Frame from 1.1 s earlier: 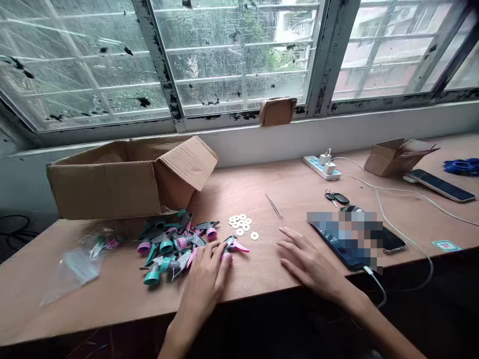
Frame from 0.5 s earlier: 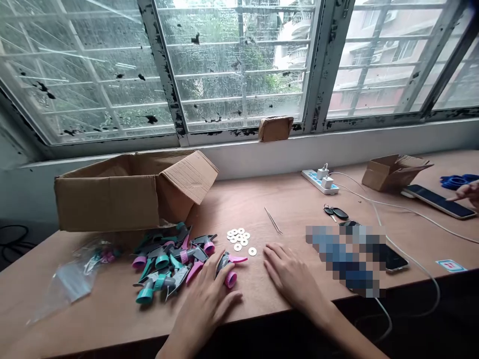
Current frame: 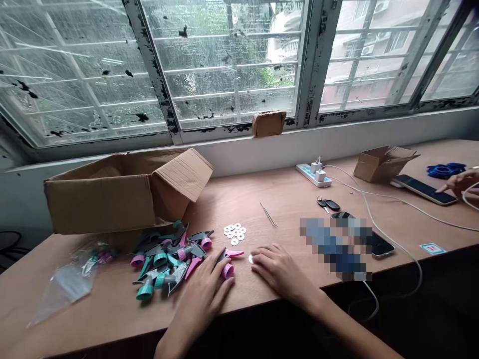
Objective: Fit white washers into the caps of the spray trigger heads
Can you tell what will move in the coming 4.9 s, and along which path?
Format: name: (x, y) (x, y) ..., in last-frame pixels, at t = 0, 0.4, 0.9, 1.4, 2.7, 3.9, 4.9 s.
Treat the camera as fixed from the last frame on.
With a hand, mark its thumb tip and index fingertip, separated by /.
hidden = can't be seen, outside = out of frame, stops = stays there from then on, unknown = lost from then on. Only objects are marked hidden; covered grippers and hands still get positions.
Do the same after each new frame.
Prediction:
pink and grey spray trigger head: (226, 260) (226, 261) (226, 261) (226, 260) (256, 265) (260, 272) (260, 269)
white washer: (251, 258) (253, 267) (257, 273) (261, 270) hidden (258, 282) hidden
left hand: (231, 278)/(233, 259) (230, 279)/(233, 258) (230, 279)/(233, 259) (229, 279)/(233, 259) (258, 284)/(264, 261) (259, 298)/(269, 268) (258, 286)/(269, 267)
right hand: (253, 266)/(250, 266) (258, 274)/(253, 276) (258, 275)/(252, 275) (260, 274)/(261, 279) (259, 283)/(256, 288) (259, 286)/(262, 291) (259, 280)/(263, 291)

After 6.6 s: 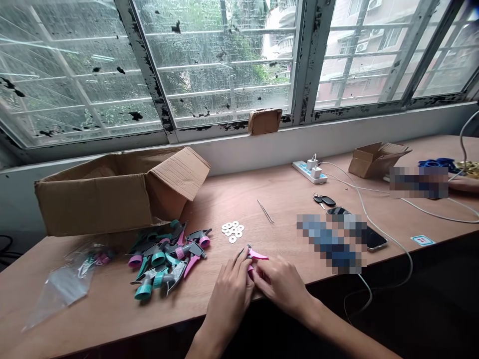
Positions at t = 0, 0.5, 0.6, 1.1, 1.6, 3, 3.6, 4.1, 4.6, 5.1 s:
pink and grey spray trigger head: (251, 258) (254, 262) (254, 262) (255, 261) (254, 260) (257, 218) stops
pink and grey spray trigger head: (199, 235) (199, 235) (199, 235) (199, 235) (199, 235) (199, 235) (199, 243) (219, 251) (231, 256) (229, 258)
white washer: hidden hidden hidden hidden hidden hidden hidden (238, 235) (238, 235) (246, 248)
left hand: (247, 274)/(256, 261) (247, 270)/(252, 255) (251, 275)/(253, 257) (256, 280)/(258, 262) (252, 276)/(259, 265) (230, 260)/(229, 242) (207, 257)/(214, 246) (220, 261)/(225, 246) (229, 266)/(226, 243) (228, 265)/(226, 249)
right hand: (254, 269)/(259, 280) (255, 276)/(245, 257) (257, 274)/(247, 256) (258, 273)/(252, 257) (259, 271)/(250, 256) (248, 271)/(245, 244) (249, 254)/(253, 230) (245, 264)/(236, 240) (243, 266)/(236, 243) (247, 259)/(240, 247)

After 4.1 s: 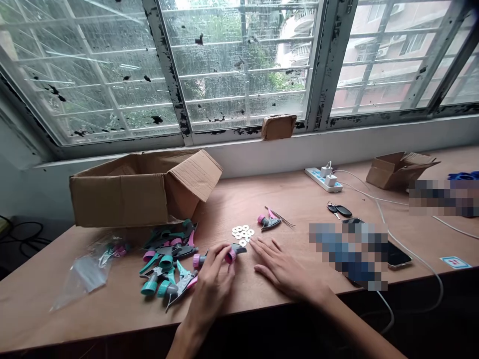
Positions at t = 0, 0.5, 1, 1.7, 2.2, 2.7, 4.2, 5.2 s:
pink and grey spray trigger head: (231, 252) (242, 259) (240, 261) (245, 265) stops
white washer: (248, 238) (248, 238) (256, 252) (258, 255) (250, 266) (249, 268) (247, 274) hidden
left hand: (232, 262)/(237, 248) (239, 269)/(237, 246) (239, 267)/(237, 251) (245, 274)/(249, 256) (246, 274)/(251, 258) (250, 281)/(256, 256) (245, 273)/(256, 262) (246, 271)/(256, 264)
right hand: (255, 268)/(247, 243) (254, 270)/(246, 246) (257, 263)/(251, 250) (260, 258)/(257, 254) (250, 267)/(250, 268) (248, 268)/(248, 267) (250, 275)/(248, 274) (252, 272)/(252, 274)

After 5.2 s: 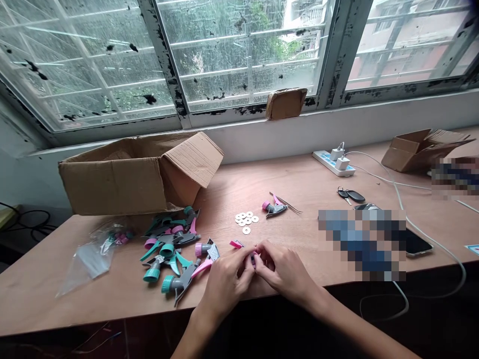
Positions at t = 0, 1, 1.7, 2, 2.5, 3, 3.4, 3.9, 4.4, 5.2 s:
pink and grey spray trigger head: (249, 257) (245, 250) (242, 248) (242, 248) (242, 248) (244, 245) (252, 250) (244, 245) (244, 241) (294, 226)
left hand: (249, 261)/(260, 253) (246, 259)/(256, 248) (245, 258)/(249, 252) (244, 257)/(249, 253) (243, 257)/(250, 254) (248, 259)/(253, 251) (248, 261)/(255, 246) (241, 256)/(251, 256) (236, 261)/(255, 265) (260, 271)/(269, 262)
right hand: (255, 261)/(256, 263) (250, 259)/(253, 267) (250, 254)/(242, 246) (251, 254)/(244, 246) (252, 257)/(244, 249) (256, 250)/(245, 243) (261, 244)/(251, 249) (254, 254)/(244, 245) (250, 264)/(247, 265) (269, 237)/(276, 215)

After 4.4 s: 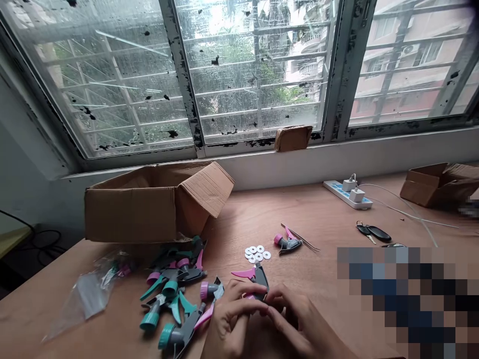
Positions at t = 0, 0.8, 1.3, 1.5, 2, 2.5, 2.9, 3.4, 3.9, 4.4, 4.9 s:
pink and grey spray trigger head: (258, 281) (314, 265) stops
pink and grey spray trigger head: (213, 291) (213, 291) (220, 292) (219, 289) (253, 291) (254, 291) (254, 291) (255, 292) (254, 292) (262, 305) (263, 306)
white washer: (258, 268) (258, 268) (258, 268) (260, 270) (266, 286) (264, 294) (261, 300) (265, 312) (272, 296) (267, 307) (266, 307)
left hand: (250, 307)/(272, 316) (278, 324)/(288, 312) (258, 303)/(258, 284) (256, 299)/(253, 277) (258, 299)/(248, 271) (249, 301)/(247, 270) (249, 300)/(252, 281) (257, 302)/(259, 293) (256, 300)/(253, 281) (261, 311)/(269, 297) (262, 312)/(269, 296)
right hand: (266, 313)/(262, 314) (286, 279)/(293, 250) (269, 307)/(254, 278) (265, 307)/(254, 278) (270, 297)/(263, 281) (268, 299)/(265, 292) (265, 307)/(261, 299) (269, 316)/(261, 308) (272, 298)/(275, 299) (268, 310)/(266, 294) (265, 311)/(263, 303)

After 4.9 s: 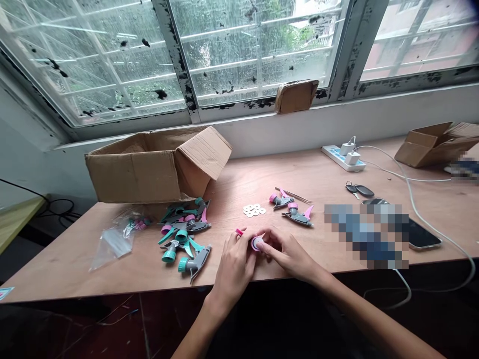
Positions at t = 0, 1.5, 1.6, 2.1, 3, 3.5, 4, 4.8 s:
pink and grey spray trigger head: (255, 242) (258, 245) (258, 246) (256, 242) (254, 245) (254, 243) (248, 239) (245, 241)
left hand: (255, 248)/(261, 237) (256, 252)/(265, 234) (256, 252)/(265, 233) (254, 247)/(259, 232) (253, 247)/(261, 237) (254, 248)/(262, 235) (259, 247)/(243, 221) (257, 247)/(244, 232)
right hand: (257, 245)/(255, 241) (258, 243)/(259, 247) (258, 244)/(259, 247) (265, 234)/(263, 230) (262, 247)/(255, 246) (264, 248)/(253, 242) (263, 243)/(259, 241) (262, 244)/(255, 243)

